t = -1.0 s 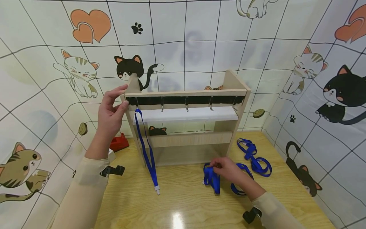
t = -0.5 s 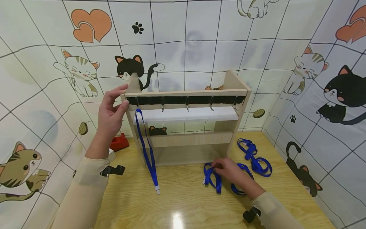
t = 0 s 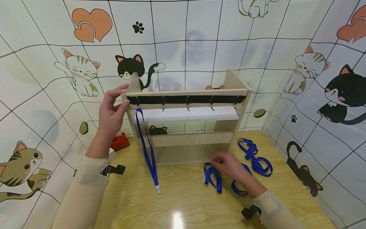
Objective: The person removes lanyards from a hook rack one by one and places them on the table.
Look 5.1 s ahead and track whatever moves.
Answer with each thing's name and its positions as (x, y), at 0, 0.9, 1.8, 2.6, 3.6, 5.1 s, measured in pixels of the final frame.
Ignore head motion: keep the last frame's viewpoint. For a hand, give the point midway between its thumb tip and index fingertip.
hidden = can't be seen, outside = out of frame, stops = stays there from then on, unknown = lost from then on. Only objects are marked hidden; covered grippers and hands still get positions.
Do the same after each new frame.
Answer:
blue lanyard with white clip: (148, 151) (148, 151) (146, 157) (148, 155) (175, 141) (178, 162)
right hand: (214, 163) (178, 139) (138, 125) (140, 124) (174, 117) (185, 152)

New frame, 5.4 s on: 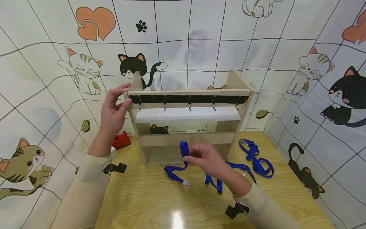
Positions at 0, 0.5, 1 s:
blue lanyard with white clip: (179, 167) (180, 179) (181, 182)
right hand: (188, 161) (191, 172) (190, 175)

